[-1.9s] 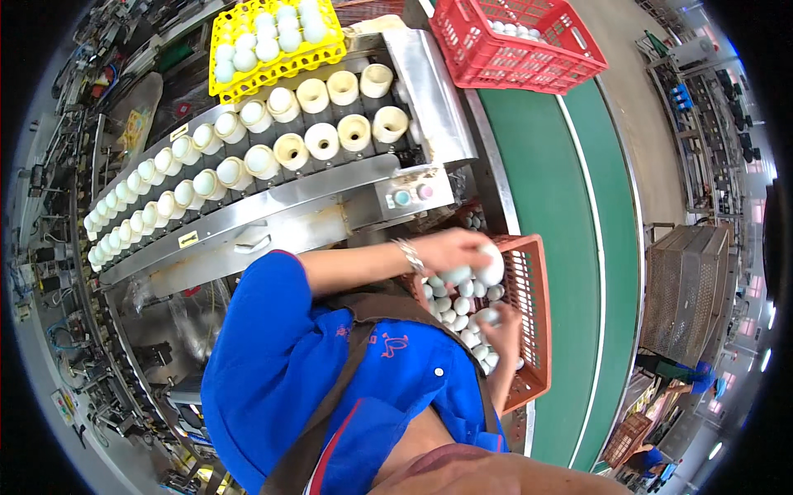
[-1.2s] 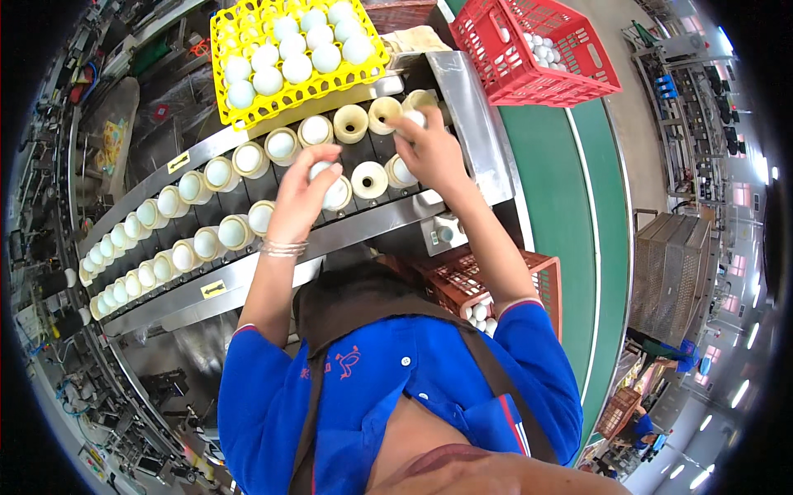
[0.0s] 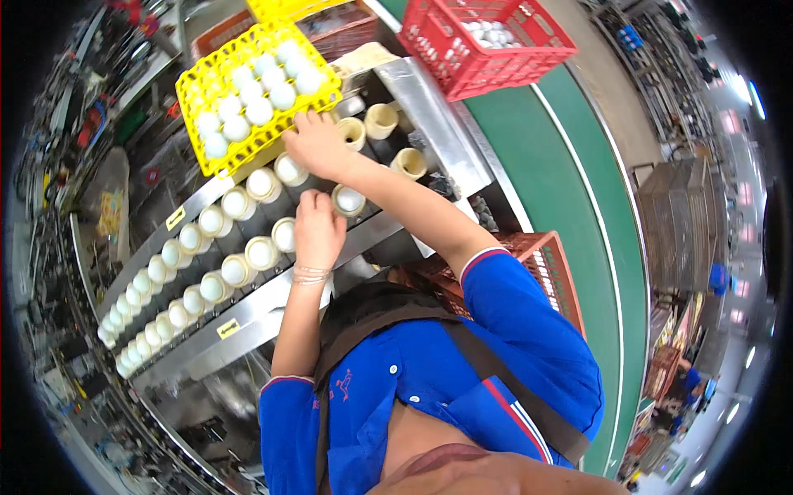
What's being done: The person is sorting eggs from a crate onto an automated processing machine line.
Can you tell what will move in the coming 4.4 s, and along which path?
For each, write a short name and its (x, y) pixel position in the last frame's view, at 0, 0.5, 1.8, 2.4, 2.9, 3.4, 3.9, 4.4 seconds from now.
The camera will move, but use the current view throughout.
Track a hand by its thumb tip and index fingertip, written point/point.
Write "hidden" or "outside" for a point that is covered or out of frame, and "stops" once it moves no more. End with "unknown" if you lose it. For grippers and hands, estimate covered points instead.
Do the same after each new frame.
handful of pale eggs: hidden hidden hidden (453, 255) (449, 252) (521, 304) (360, 244) (243, 181)
handful of pale eggs: hidden hidden hidden hidden hidden hidden (483, 273) (324, 151)
left hand: (334, 217)/(327, 203) (456, 238)/(456, 227) (448, 298)/(449, 285) (442, 292)/(451, 278) (439, 292)/(449, 277) (527, 293)/(528, 295) (377, 257)/(359, 236) (266, 194)/(259, 175)
right hand: (288, 155)/(292, 142) (522, 245)/(528, 238) (482, 304)/(494, 293) (476, 303)/(481, 293) (478, 301)/(479, 295) (489, 306)/(491, 295) (474, 291)/(475, 256) (315, 181)/(305, 163)

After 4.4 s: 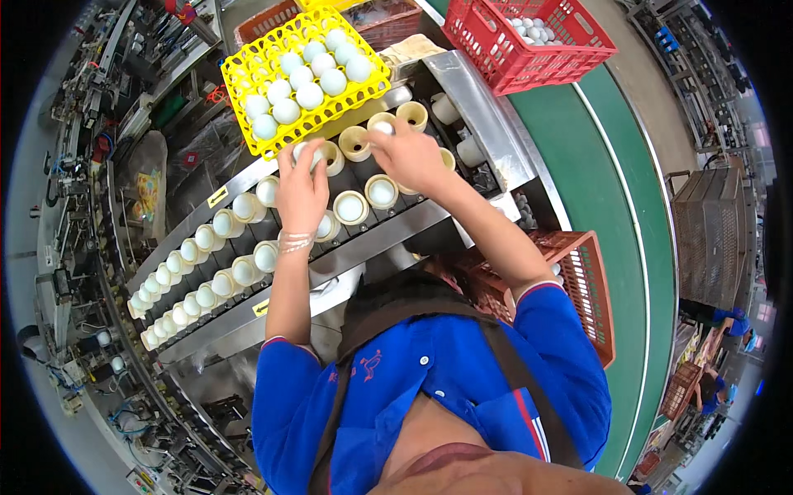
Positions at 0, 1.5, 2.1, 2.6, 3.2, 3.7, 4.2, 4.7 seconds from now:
handful of pale eggs: hidden hidden hidden hidden (509, 245) (512, 248) (516, 249) (559, 296)
left hand: (326, 166)/(320, 147) (518, 298)/(538, 292) (503, 290)/(531, 281) (500, 287)/(521, 280) (491, 279)/(508, 270) (501, 291)/(511, 273) (505, 284)/(516, 268) (572, 295)/(568, 290)
right hand: (373, 157)/(364, 140) (517, 327)/(536, 310) (518, 323)/(536, 304) (525, 304)/(528, 294) (526, 301)/(533, 288) (517, 300)/(518, 289) (518, 303)/(524, 292) (529, 303)/(535, 300)

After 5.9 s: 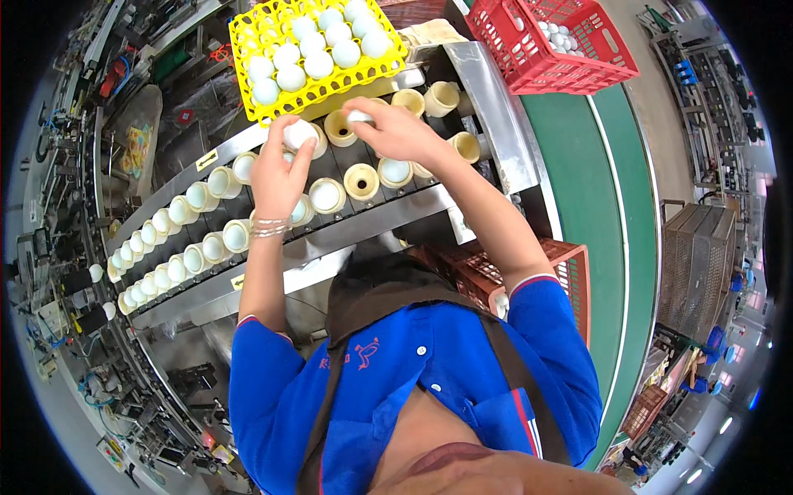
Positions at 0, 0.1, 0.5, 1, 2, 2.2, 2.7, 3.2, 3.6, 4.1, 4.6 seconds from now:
handful of pale eggs: (299, 136) (305, 133) (306, 159) (349, 182) hidden hidden hidden hidden hidden hidden hidden
handful of pale eggs: (359, 119) (339, 123) (364, 112) hidden hidden hidden hidden hidden hidden hidden hidden
handful of pale eggs: hidden hidden hidden hidden (495, 274) (493, 260) (509, 294) (521, 278) (354, 184) (309, 139) (316, 133)
handful of pale eggs: hidden hidden hidden hidden hidden hidden hidden (521, 303) (568, 300) (382, 143) (367, 102)
left hand: (310, 145)/(296, 122) (313, 141)/(304, 122) (321, 166)/(316, 149) (338, 203)/(343, 181) (469, 282)/(489, 277) (465, 278)/(481, 265) (507, 302)/(506, 289) (533, 258)/(539, 261) (363, 186)/(358, 166) (318, 142)/(312, 125) (319, 142)/(315, 120)
right hand: (353, 133)/(349, 116) (341, 124)/(336, 109) (362, 118)/(354, 107) (572, 260)/(572, 253) (498, 286)/(506, 280) (490, 295)/(500, 284) (484, 296)/(498, 281) (515, 302)/(521, 295) (574, 305)/(567, 282) (379, 187)/(373, 158) (356, 106)/(350, 93)

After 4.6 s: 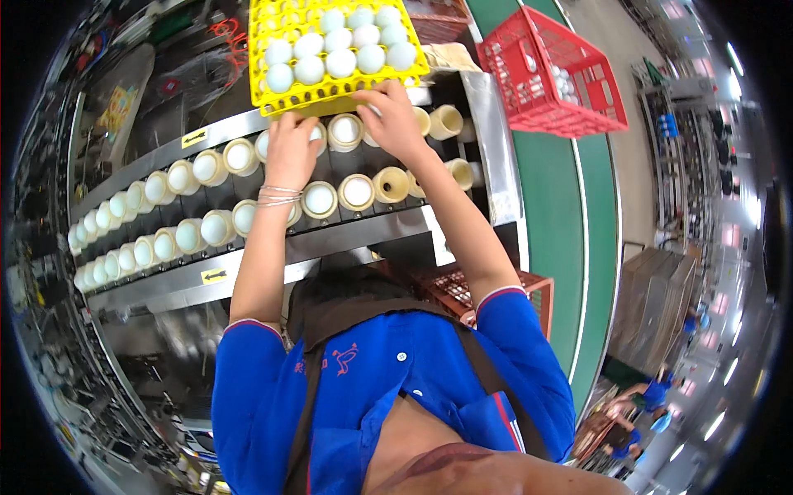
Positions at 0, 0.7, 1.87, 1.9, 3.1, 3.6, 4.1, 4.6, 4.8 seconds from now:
handful of pale eggs: hidden hidden (456, 292) (457, 292) (513, 329) (311, 187) (293, 169) (294, 182) (304, 134)
handful of pale eggs: hidden hidden (493, 351) (494, 350) (487, 344) (537, 327) (407, 157) (376, 108) hidden
left hand: (315, 143)/(315, 120) (508, 295)/(518, 284) (433, 313)/(449, 304) (433, 314)/(449, 305) (506, 342)/(511, 323) (319, 208)/(306, 180) (312, 189)/(310, 160) (317, 182)/(309, 162) (309, 144)/(307, 125)
right hand: (360, 114)/(357, 99) (508, 341)/(519, 344) (477, 352)/(498, 345) (475, 352)/(496, 344) (482, 343)/(491, 338) (550, 335)/(535, 307) (381, 184)/(388, 157) (357, 107)/(358, 99) (372, 120)/(369, 109)

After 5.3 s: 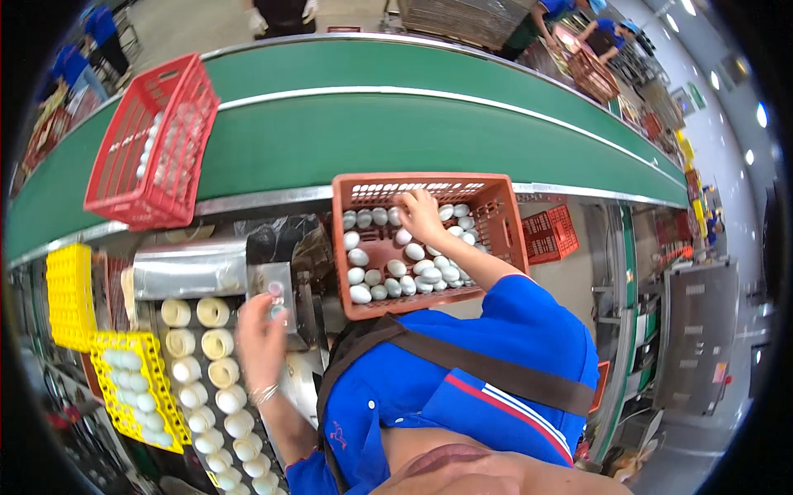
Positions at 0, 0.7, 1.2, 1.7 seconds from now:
left hand: (287, 316)/(276, 300) (393, 300)/(394, 281) (387, 305)/(388, 285) (382, 296)/(392, 279)
right hand: (401, 215)/(401, 204) (432, 259)/(428, 239) (420, 253)/(425, 234) (418, 257)/(421, 239)

